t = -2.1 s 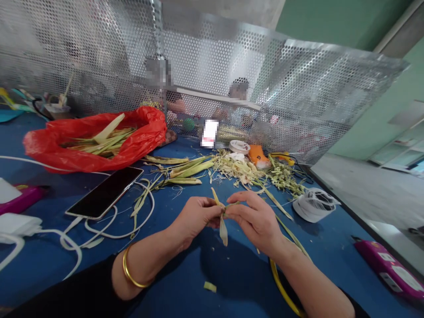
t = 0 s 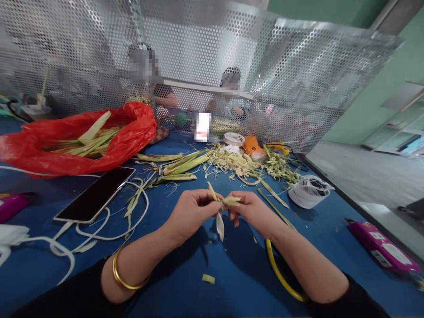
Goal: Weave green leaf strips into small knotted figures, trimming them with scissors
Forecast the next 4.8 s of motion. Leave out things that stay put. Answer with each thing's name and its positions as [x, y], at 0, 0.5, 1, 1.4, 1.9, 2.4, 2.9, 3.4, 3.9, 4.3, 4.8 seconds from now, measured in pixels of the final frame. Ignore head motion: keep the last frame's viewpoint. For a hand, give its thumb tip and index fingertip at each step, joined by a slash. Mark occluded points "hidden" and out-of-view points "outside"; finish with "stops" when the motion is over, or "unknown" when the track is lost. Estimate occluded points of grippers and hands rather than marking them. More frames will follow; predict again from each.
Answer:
woven green leaf figure: [221, 205] [210, 196] [211, 197] [218, 215] [222, 208] [213, 198] [212, 204] [228, 227] [212, 195] [215, 201] [216, 211]
left hand: [184, 205]/[185, 204] [178, 196]/[176, 195] [177, 199]/[177, 198] [183, 218]/[182, 216] [185, 208]/[187, 206] [179, 198]/[178, 196] [181, 201]/[178, 199] [193, 230]/[190, 225] [177, 193]/[174, 193] [182, 199]/[180, 198] [183, 196]/[183, 204]
right hand: [181, 203]/[186, 211] [186, 208]/[185, 217] [184, 214]/[185, 224] [190, 201]/[192, 211] [185, 204]/[188, 211] [183, 208]/[184, 218] [183, 214]/[184, 226] [186, 198]/[189, 208] [186, 206]/[185, 214] [184, 207]/[183, 217] [188, 197]/[186, 205]

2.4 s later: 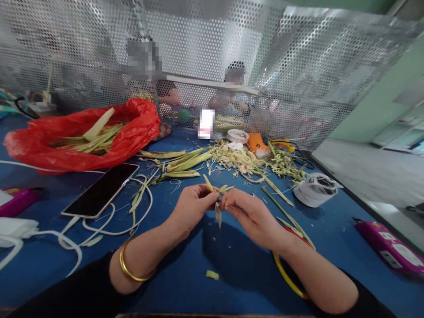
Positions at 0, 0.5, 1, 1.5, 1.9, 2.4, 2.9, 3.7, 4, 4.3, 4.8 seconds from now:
woven green leaf figure: [218, 195] [217, 201] [234, 225] [217, 193] [220, 199] [221, 209] [224, 213] [220, 226] [217, 224] [217, 225] [218, 231]
left hand: [184, 195]/[182, 194] [185, 198]/[182, 197] [198, 227]/[194, 223] [181, 190]/[178, 190] [186, 196]/[184, 195] [187, 194]/[187, 201] [189, 204]/[186, 204] [175, 212]/[182, 214] [165, 207]/[163, 216] [181, 204]/[167, 214] [188, 202]/[179, 215]
right hand: [188, 205]/[188, 216] [188, 211]/[189, 223] [191, 196]/[194, 205] [190, 203]/[190, 211] [188, 204]/[187, 214] [192, 195]/[190, 202] [192, 195]/[192, 204] [189, 211]/[186, 218] [188, 214]/[183, 221] [189, 216]/[186, 223] [184, 213]/[184, 221]

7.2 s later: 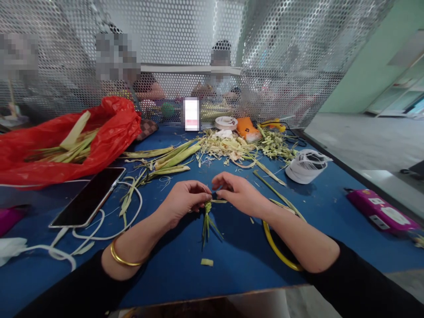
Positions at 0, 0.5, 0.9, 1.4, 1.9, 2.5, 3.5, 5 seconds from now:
woven green leaf figure: [208, 209] [207, 209] [205, 208] [209, 206] [210, 206] [208, 205] [202, 198] [205, 206]
left hand: [173, 198]/[170, 196] [161, 195]/[167, 197] [165, 192]/[162, 196] [169, 191]/[168, 194] [168, 189]/[168, 191] [169, 188]/[167, 191] [156, 189]/[157, 194] [173, 190]/[168, 195]
right hand: [179, 194]/[170, 188] [179, 195]/[166, 190] [178, 195]/[165, 193] [177, 193]/[167, 194] [177, 190]/[174, 194] [177, 189]/[175, 193] [176, 196]/[176, 201] [174, 187]/[177, 192]

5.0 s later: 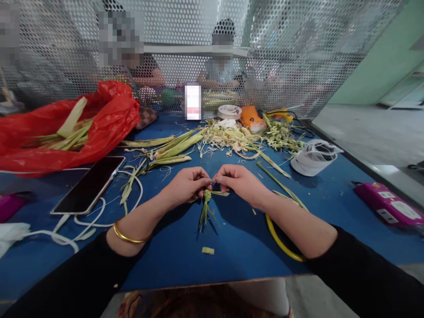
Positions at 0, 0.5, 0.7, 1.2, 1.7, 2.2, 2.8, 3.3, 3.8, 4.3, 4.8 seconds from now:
left hand: [174, 180]/[169, 185] [173, 181]/[167, 184] [173, 181]/[167, 184] [174, 180]/[167, 185] [173, 183]/[171, 185] [175, 185]/[173, 187] [174, 183]/[170, 183] [172, 184]/[169, 183] [173, 185]/[170, 184] [164, 183]/[171, 181] [167, 180]/[169, 182]
right hand: [175, 178]/[178, 182] [177, 183]/[178, 188] [181, 185]/[180, 189] [180, 185]/[179, 189] [172, 178]/[176, 183] [178, 176]/[171, 169] [178, 184]/[177, 187] [176, 192]/[176, 196] [179, 183]/[172, 175] [182, 188]/[168, 179] [181, 183]/[170, 180]

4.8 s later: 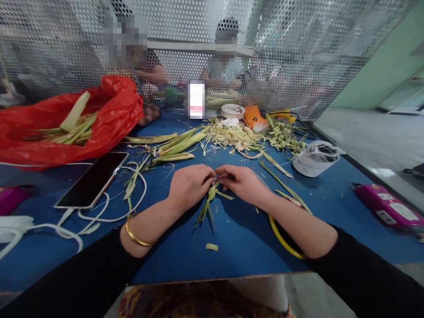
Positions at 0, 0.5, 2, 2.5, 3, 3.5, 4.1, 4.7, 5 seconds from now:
woven green leaf figure: [211, 195] [213, 193] [213, 193] [214, 196] [223, 200] [222, 198] [231, 199] stops
scissors with red and yellow handles: [271, 218] [271, 218] [271, 218] [271, 218] [271, 218] [271, 218] [294, 206] [307, 213] [323, 232]
left hand: [171, 177]/[172, 180] [172, 178]/[173, 181] [177, 176]/[173, 180] [177, 181]/[177, 182] [183, 187]/[179, 188] [177, 178]/[173, 180] [181, 178]/[174, 183] stops
right hand: [184, 181]/[173, 178] [180, 180]/[183, 185] [179, 185]/[184, 191] [180, 177]/[185, 185] [185, 165]/[182, 169] [179, 217]/[164, 198] [236, 213]/[233, 199] [262, 226]/[250, 193] [270, 229]/[238, 226]

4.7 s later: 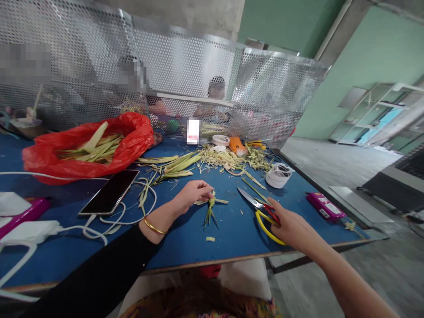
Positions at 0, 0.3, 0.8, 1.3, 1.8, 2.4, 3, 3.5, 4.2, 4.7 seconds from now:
woven green leaf figure: [211, 203] [211, 203] [210, 206] [209, 208] [209, 208] [209, 202] [209, 202] [212, 196] [204, 184] [190, 172]
scissors with red and yellow handles: [263, 212] [262, 215] [242, 228] [232, 225] [230, 226] [254, 214] [251, 204] [270, 180] [213, 170] [219, 173]
left hand: [176, 188]/[170, 192] [176, 187]/[170, 191] [177, 190]/[170, 193] [176, 190]/[171, 193] [176, 191]/[171, 193] [165, 172]/[163, 174] [175, 159]/[175, 162] [175, 201]/[168, 198] [179, 188]/[175, 185] [160, 172]/[159, 171]
right hand: [235, 224]/[226, 201] [231, 213]/[215, 217] [218, 216]/[191, 229] [206, 211]/[181, 224] [199, 213]/[179, 222] [215, 223]/[214, 206] [216, 217]/[218, 201] [211, 186]/[214, 176] [176, 187]/[178, 177] [185, 187]/[184, 174]

